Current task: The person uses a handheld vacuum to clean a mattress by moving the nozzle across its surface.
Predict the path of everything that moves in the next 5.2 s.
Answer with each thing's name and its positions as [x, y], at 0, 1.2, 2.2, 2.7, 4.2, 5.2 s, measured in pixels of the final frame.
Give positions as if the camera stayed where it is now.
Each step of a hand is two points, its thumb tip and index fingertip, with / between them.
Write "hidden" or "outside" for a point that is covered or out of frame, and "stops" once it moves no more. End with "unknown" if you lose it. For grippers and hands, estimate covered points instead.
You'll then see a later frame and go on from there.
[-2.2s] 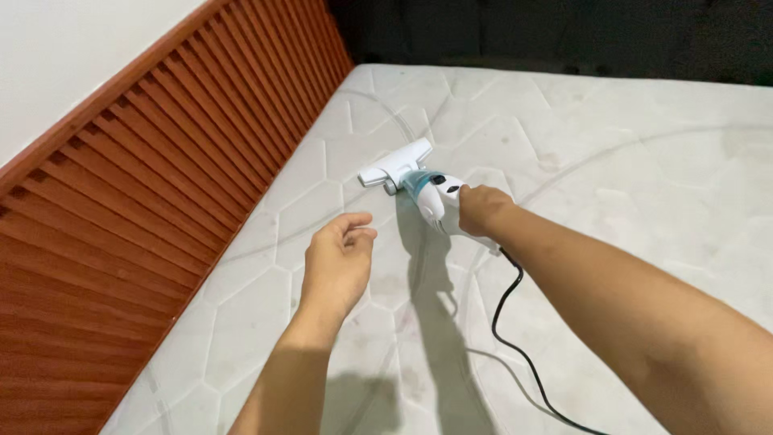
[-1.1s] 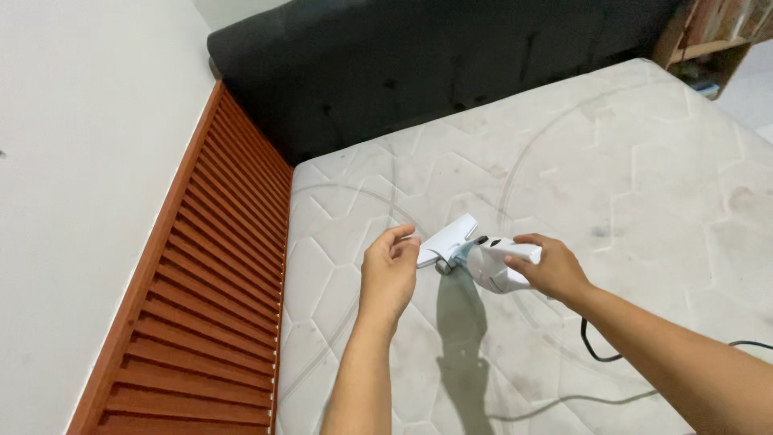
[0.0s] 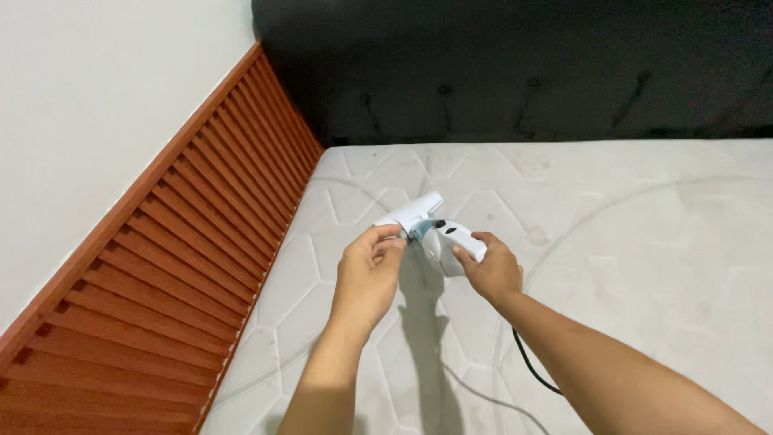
white and teal corded handheld vacuum: [437, 238] [429, 250] [429, 221] [403, 199] [458, 241] [502, 320]
left hand: [400, 242]/[403, 229] [335, 278]/[345, 261] [375, 248]/[382, 232] [324, 279]/[334, 261] [349, 266]/[361, 252] [376, 332]/[389, 312]
right hand: [454, 249]/[475, 236] [458, 252]/[485, 252] [451, 231]/[472, 229] [423, 196]/[448, 194] [482, 244]/[506, 250] [539, 330]/[568, 338]

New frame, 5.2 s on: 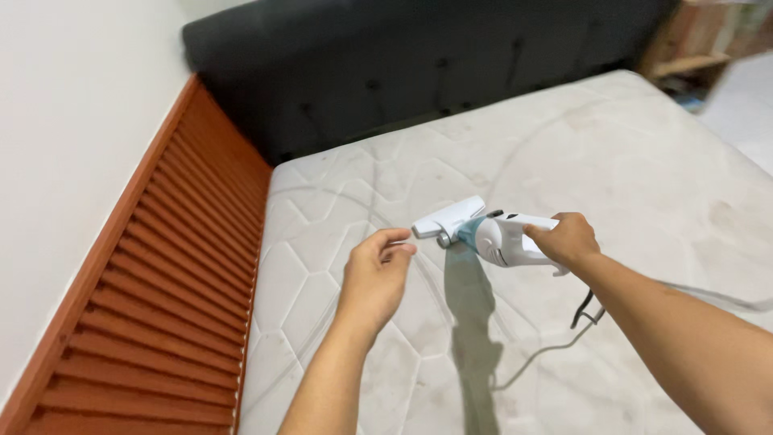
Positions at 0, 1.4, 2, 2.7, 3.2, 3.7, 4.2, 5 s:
white and teal corded handheld vacuum: [493, 237] [478, 185] [464, 205] [549, 240] [544, 228] [513, 161] [502, 171] [536, 253]
left hand: [408, 248]/[411, 234] [418, 216]/[418, 205] [435, 234]/[429, 222] [374, 246]/[381, 234] [411, 239]/[418, 231] [471, 217]/[467, 211] [442, 227]/[439, 218] [452, 305]/[456, 291]
right hand: [526, 229]/[547, 230] [506, 157]/[527, 156] [482, 211]/[489, 208] [594, 243]/[611, 240] [581, 248]/[593, 248] [538, 168]/[549, 156] [521, 190]/[521, 179] [588, 276]/[589, 241]

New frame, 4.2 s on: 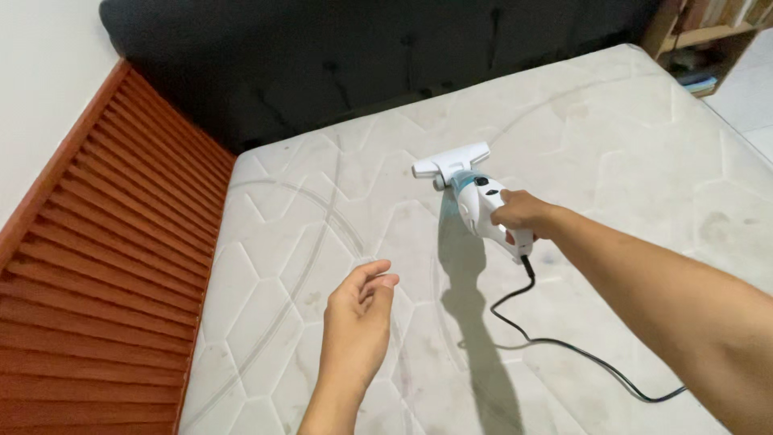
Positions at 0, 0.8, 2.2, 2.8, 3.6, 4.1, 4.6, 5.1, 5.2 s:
white and teal corded handheld vacuum: [477, 198] [504, 304] [519, 205] [568, 305] [532, 203] [517, 189] [566, 259] [627, 367] [630, 367]
left hand: [389, 286]/[390, 269] [394, 383]/[403, 360] [392, 300]/[399, 278] [415, 378]/[424, 349] [439, 303]/[445, 283] [454, 290]/[455, 270] [476, 353]/[481, 326] [475, 393]/[479, 358] [477, 388]/[478, 353]
right hand: [496, 223]/[499, 207] [559, 341]/[565, 295] [560, 210]/[565, 188] [638, 323]/[641, 293] [581, 198]/[578, 197] [557, 197]/[556, 177] [622, 275]/[619, 249] [721, 369]/[709, 354] [721, 376]/[715, 357]

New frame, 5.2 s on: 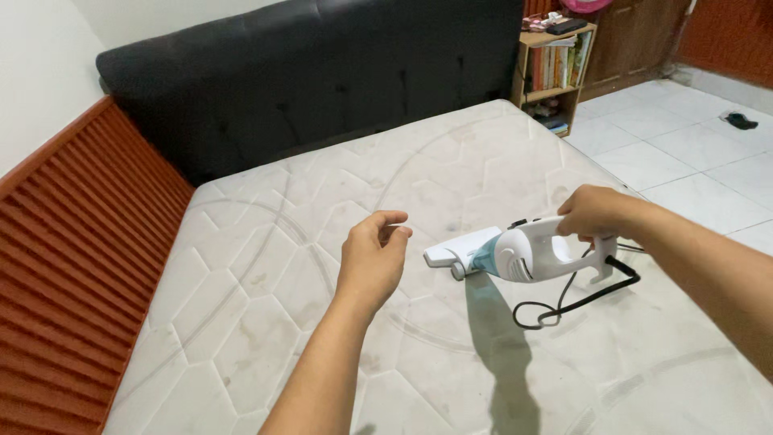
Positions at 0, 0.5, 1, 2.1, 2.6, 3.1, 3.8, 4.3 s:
white and teal corded handheld vacuum: [517, 251] [471, 194] [458, 181] [556, 265] [525, 239] [497, 177] [575, 214] [715, 265]
left hand: [404, 231]/[403, 220] [423, 192]/[422, 186] [413, 196]/[411, 193] [437, 262]/[435, 249] [458, 230]/[454, 222] [455, 186]/[448, 186] [457, 217]/[455, 211] [556, 205]/[546, 196]
right hand: [564, 233]/[562, 229] [509, 187]/[507, 186] [484, 179]/[480, 171] [608, 253]/[603, 238] [563, 239]/[563, 234] [521, 185]/[518, 178] [622, 218]/[616, 198] outside

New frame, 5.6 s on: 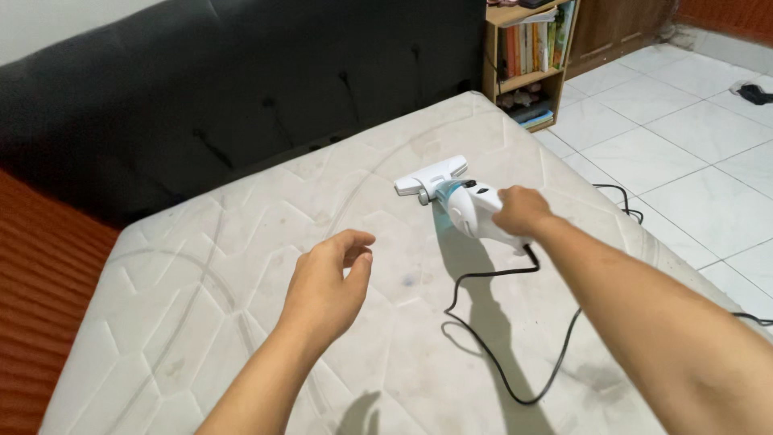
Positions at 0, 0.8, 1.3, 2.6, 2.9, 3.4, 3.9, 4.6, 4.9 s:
white and teal corded handheld vacuum: [465, 207] [509, 321] [467, 223] [532, 289] [542, 309] [531, 331] [504, 247] [510, 233] [479, 314]
left hand: [367, 257]/[373, 243] [334, 343]/[346, 318] [357, 251]/[364, 235] [325, 347]/[340, 318] [344, 318]/[355, 295] [432, 291]/[437, 277] [435, 286]/[443, 269] [405, 281]/[410, 263] [373, 338]/[381, 314]
right hand: [500, 216]/[500, 202] [566, 317]/[573, 318] [505, 236]/[506, 227] [592, 270]/[611, 275] [601, 292]/[608, 300] [576, 326]/[586, 319] [538, 277]/[546, 269] [543, 256]/[549, 225] [541, 354]/[536, 303]

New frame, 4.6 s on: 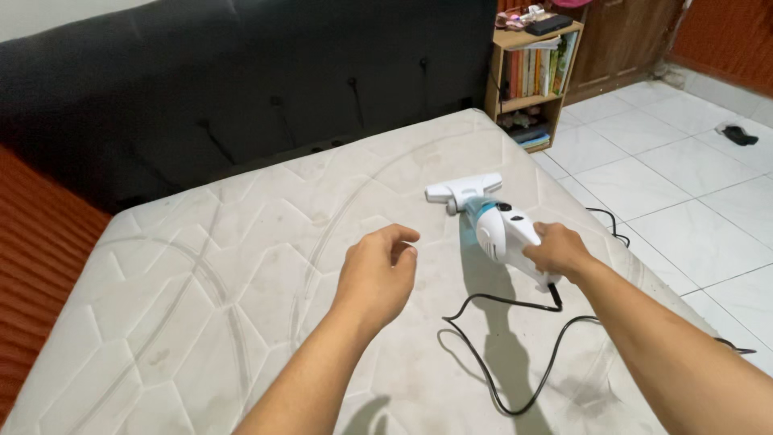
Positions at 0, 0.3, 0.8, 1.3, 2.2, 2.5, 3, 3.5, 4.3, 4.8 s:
white and teal corded handheld vacuum: [498, 230] [467, 296] [447, 298] [419, 226] [473, 304] [405, 303] [355, 239] [368, 227] [483, 283] [524, 252]
left hand: [408, 247]/[413, 234] [380, 289]/[387, 273] [329, 317]/[340, 298] [314, 280]/[317, 262] [271, 307]/[277, 283] [233, 318]/[247, 295] [231, 275]/[232, 257] [316, 279]/[313, 267] [393, 239]/[395, 227] [533, 194]/[519, 186]
right hand: [527, 250]/[533, 225] [520, 330]/[518, 289] [490, 321]/[497, 291] [441, 241]/[446, 236] [534, 319]/[523, 287] [447, 308]/[445, 291] [382, 248]/[386, 234] [400, 224]/[396, 210] [533, 290]/[529, 268] [573, 249]/[558, 239]

